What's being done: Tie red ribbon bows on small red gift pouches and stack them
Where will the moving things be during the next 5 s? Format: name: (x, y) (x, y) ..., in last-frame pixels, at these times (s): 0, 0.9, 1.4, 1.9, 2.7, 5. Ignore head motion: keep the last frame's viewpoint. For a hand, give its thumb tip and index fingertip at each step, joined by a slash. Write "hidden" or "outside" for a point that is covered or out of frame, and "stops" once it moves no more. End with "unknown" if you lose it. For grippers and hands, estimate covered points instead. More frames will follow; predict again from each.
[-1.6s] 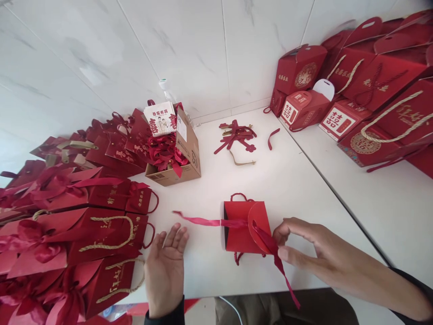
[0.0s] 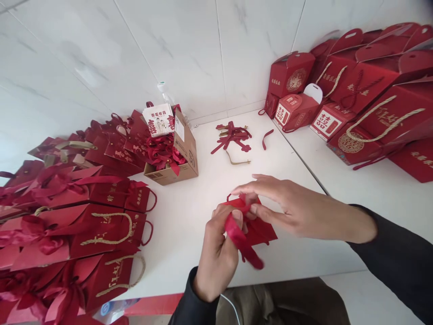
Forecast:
red satin ribbon: (238, 229) (246, 226) (245, 226) (246, 227) (245, 218) (242, 218)
left hand: (240, 210)/(254, 228) (241, 216)/(253, 210) (237, 222)/(245, 216) (236, 216)/(245, 210) (237, 220)/(243, 216) (205, 221)/(217, 222)
right hand: (253, 204)/(234, 194) (249, 215)/(247, 219) (252, 208)/(246, 215) (246, 208)/(247, 217) (253, 202)/(258, 212) (267, 208)/(268, 212)

